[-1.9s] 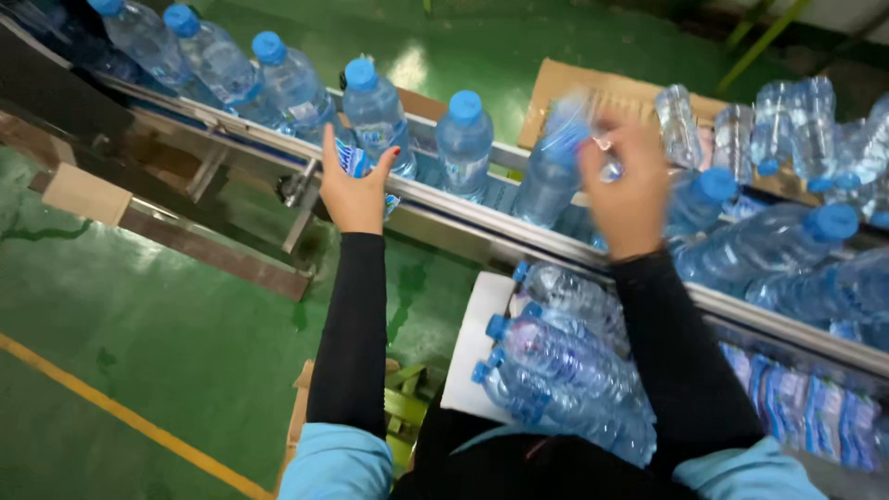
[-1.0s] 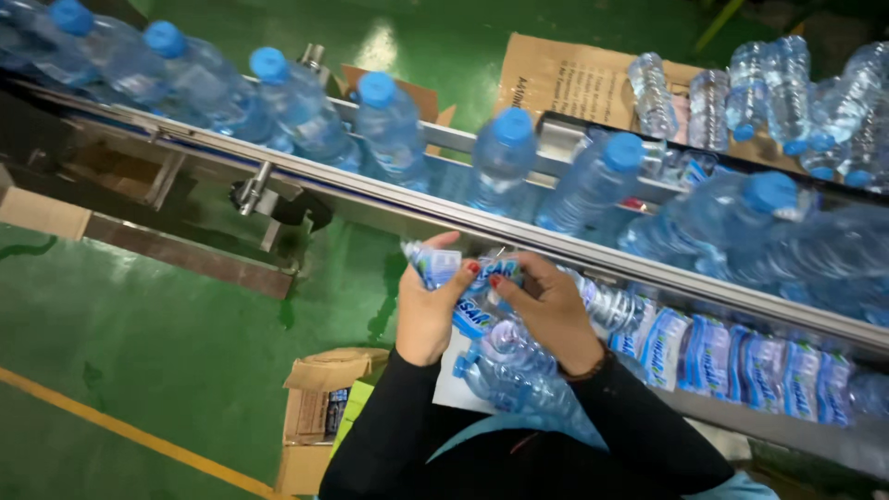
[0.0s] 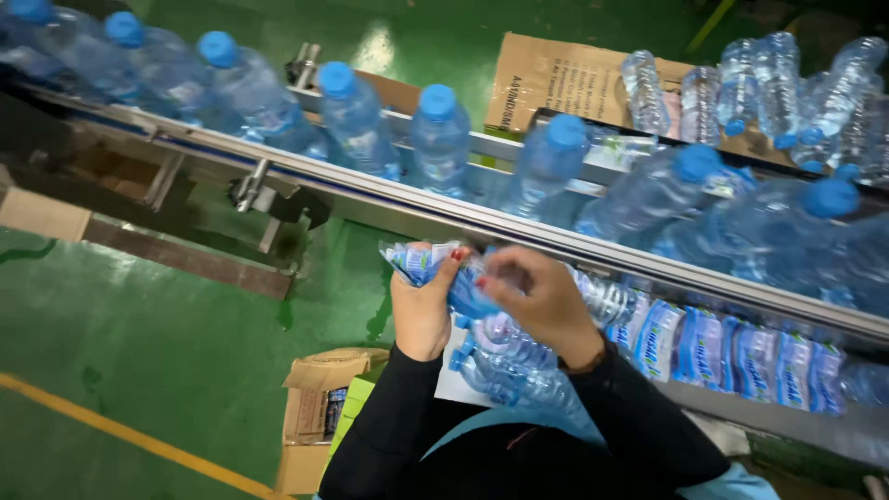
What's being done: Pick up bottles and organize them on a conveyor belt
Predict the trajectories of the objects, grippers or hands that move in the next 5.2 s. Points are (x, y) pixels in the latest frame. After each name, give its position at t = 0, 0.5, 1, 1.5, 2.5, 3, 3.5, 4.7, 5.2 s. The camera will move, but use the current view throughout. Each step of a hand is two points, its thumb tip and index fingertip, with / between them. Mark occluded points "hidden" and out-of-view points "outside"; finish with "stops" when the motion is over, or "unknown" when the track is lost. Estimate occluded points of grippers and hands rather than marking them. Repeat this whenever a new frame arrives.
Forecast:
bunch of blue label sleeves: (442, 274) (490, 295) (477, 288) (544, 304) (415, 300) (393, 297) (419, 297) (373, 304) (282, 269)
single blue label sleeve: (475, 282) (680, 148) hidden hidden hidden hidden hidden hidden hidden
single blue label sleeve: hidden hidden hidden (736, 198) (499, 69) (408, 159) hidden hidden hidden
single blue label sleeve: hidden hidden hidden hidden hidden hidden (444, 264) (364, 100) (263, 206)
left hand: (460, 260)/(443, 261) (499, 285)/(505, 252) (492, 267)/(482, 272) (563, 290)/(561, 268) (417, 287)/(407, 269) (399, 285)/(384, 268) (407, 270)/(420, 258) (369, 289)/(369, 275) (271, 237)/(268, 221)
right hand: (479, 289)/(488, 277) (702, 181)/(694, 188) (551, 224)/(583, 177) (790, 215)/(758, 255) (505, 79)/(530, 106) (390, 177)/(435, 92) (451, 276)/(456, 248) (377, 133)/(377, 92) (294, 222)/(272, 196)

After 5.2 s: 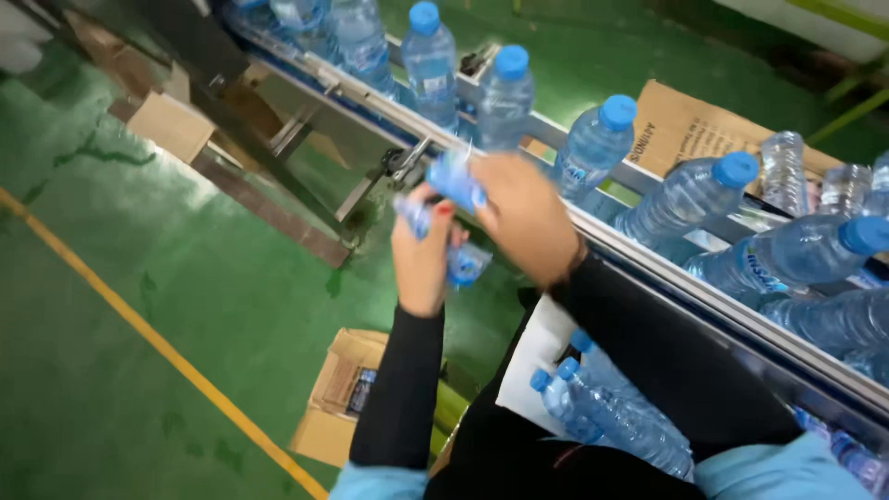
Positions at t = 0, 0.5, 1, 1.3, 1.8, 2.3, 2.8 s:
bunch of blue label sleeves: (444, 243) (402, 242) (389, 248) (318, 144) (299, 15) outside (355, 227)
large water bottle with blue cap: (506, 100) (506, 100) (506, 100) (506, 100) (321, 2) outside (477, 255)
single blue label sleeve: (456, 181) (450, 211) (435, 225) (532, 118) (463, 66) hidden hidden
left hand: (448, 210)/(445, 195) (424, 224)/(420, 226) (390, 227)/(397, 230) (339, 119)/(328, 122) (339, 19)/(287, 4) outside (360, 172)/(320, 120)
right hand: (476, 203)/(469, 173) (475, 216)/(474, 181) (477, 227)/(469, 223) (567, 114)/(564, 120) (448, 93)/(495, 27) (429, 177)/(471, 93) (495, 319)/(512, 210)

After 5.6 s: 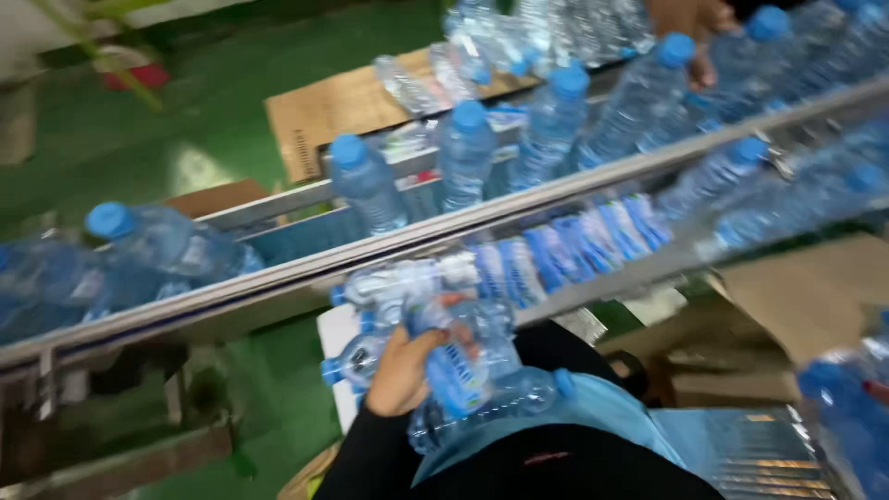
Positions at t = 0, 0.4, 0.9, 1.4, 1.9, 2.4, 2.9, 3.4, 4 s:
bunch of blue label sleeves: (451, 358) (412, 306) (294, 342) (246, 379) (222, 383) (316, 319) (297, 341) (347, 290) (325, 324)
single blue label sleeve: hidden hidden (316, 331) (104, 224) hidden hidden hidden hidden hidden
single blue label sleeve: hidden hidden hidden hidden hidden hidden hidden (381, 273) (253, 156)
left hand: (455, 336)/(461, 303) (415, 289)/(410, 278) (292, 320)/(284, 312) (216, 378)/(217, 354) (215, 366)/(205, 370) (299, 307)/(300, 284) (288, 313)/(283, 313) (355, 269)/(339, 273) (314, 305)/(307, 294)
right hand: (862, 364)/(846, 354) (536, 322)/(527, 251) (314, 321)/(307, 300) (125, 243)/(148, 228) (205, 336)/(186, 296) (342, 147)/(352, 161) (258, 266)/(294, 180) (403, 263)/(395, 249) (280, 169)/(297, 169)

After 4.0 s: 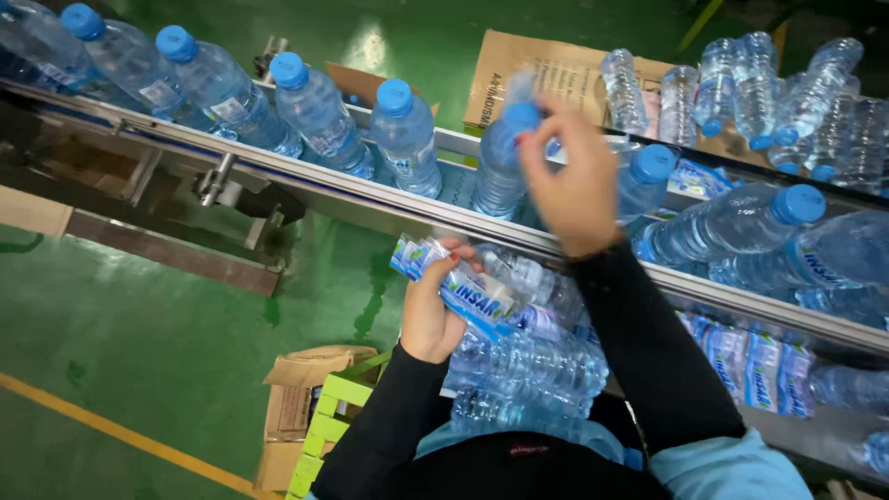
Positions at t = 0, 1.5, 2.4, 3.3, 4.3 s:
bunch of blue label sleeves: (456, 285) (474, 292) (505, 302) (490, 299) (373, 286)
left hand: (458, 264)/(456, 249) (475, 270)/(470, 269) (510, 281)/(521, 270) (497, 288)/(509, 257) (361, 271)/(372, 254)
right hand: (532, 138)/(548, 148) (499, 211)/(577, 138) (650, 153)/(660, 137) (644, 149)/(635, 163) (496, 187)/(488, 167)

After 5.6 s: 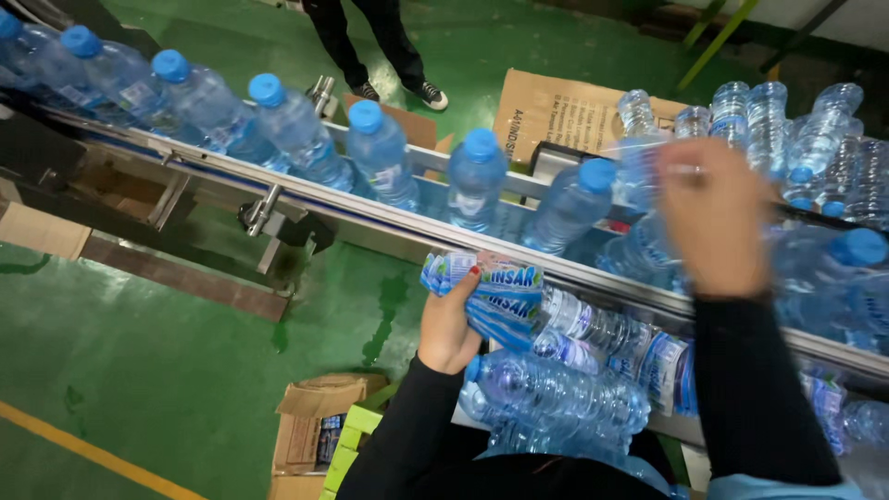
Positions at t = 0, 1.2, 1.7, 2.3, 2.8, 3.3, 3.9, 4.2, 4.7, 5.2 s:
bunch of blue label sleeves: (489, 292) (531, 308) (523, 308) (566, 321) (585, 326) (609, 344) (619, 337) (659, 359) (671, 349) (743, 370)
single blue label sleeve: hidden hidden (551, 311) (681, 206) hidden hidden hidden hidden hidden hidden
single blue label sleeve: hidden hidden hidden hidden (624, 332) (869, 222) hidden hidden hidden hidden
single blue label sleeve: hidden hidden hidden hidden hidden hidden (656, 334) outside hidden hidden
single blue label sleeve: hidden hidden hidden hidden hidden hidden hidden hidden (694, 369) (774, 374)
left hand: (476, 277)/(484, 259) (527, 285)/(530, 273) (542, 291)/(530, 286) (568, 295)/(566, 293) (617, 317)/(601, 320) (600, 322)/(589, 322) (650, 322)/(640, 305) (668, 335)/(677, 321) (697, 326)/(674, 324) (773, 364)/(756, 339)
right hand: (665, 168)/(664, 185) (622, 211)/(647, 214) (562, 329)/(571, 304) (647, 234)/(713, 218) (628, 341)/(633, 325) (851, 261)/(853, 260) (686, 360)/(693, 338) outside (739, 365)/(723, 347) (814, 400)/(802, 391)

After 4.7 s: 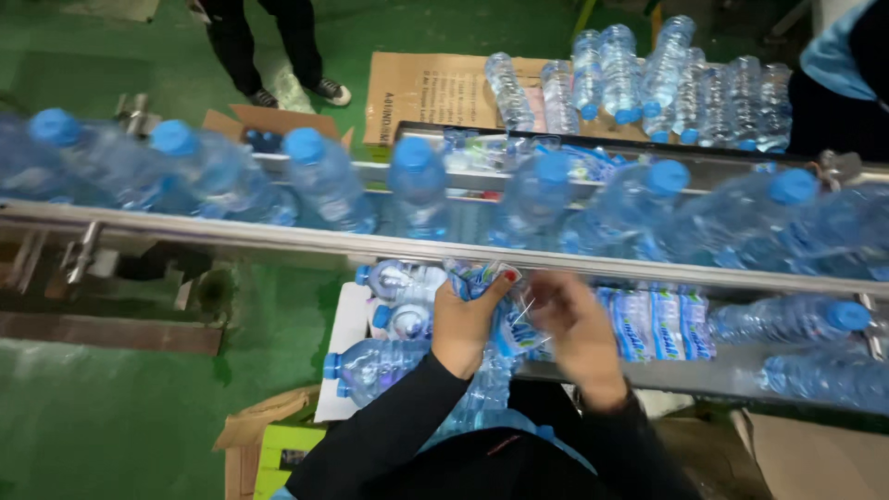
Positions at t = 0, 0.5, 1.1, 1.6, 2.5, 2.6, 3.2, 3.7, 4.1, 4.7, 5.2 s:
bunch of blue label sleeves: (497, 303) (560, 307) (526, 319) (499, 330) (517, 352) (523, 350) (435, 319) (390, 318) (370, 306) (237, 188) hidden
large water bottle with blue cap: hidden hidden hidden hidden hidden (652, 204) (652, 204) (652, 204) (652, 204) (259, 172) (310, 360)
single blue label sleeve: (520, 317) (604, 303) hidden hidden hidden hidden hidden hidden hidden hidden hidden
single blue label sleeve: hidden hidden hidden hidden (622, 320) (606, 312) (542, 227) (396, 194) hidden hidden hidden
single blue label sleeve: hidden hidden hidden hidden hidden hidden hidden hidden (402, 307) (472, 184) hidden
left hand: (516, 275)/(501, 278) (579, 296)/(572, 275) (520, 296)/(523, 284) (491, 310)/(491, 299) (515, 326)/(505, 323) (513, 331)/(504, 328) (443, 310)/(447, 281) (385, 296)/(389, 285) (385, 287)/(373, 289) (278, 182)/(205, 162) unknown
right hand: (549, 304)/(543, 290) (638, 319)/(627, 312) (554, 213)/(642, 179) (714, 336)/(724, 356) (618, 330)/(632, 332) (609, 331)/(633, 331) (564, 235)/(560, 247) (382, 216)/(433, 148) (401, 320)/(405, 307) (452, 202)/(491, 174) (394, 438)/(417, 307)

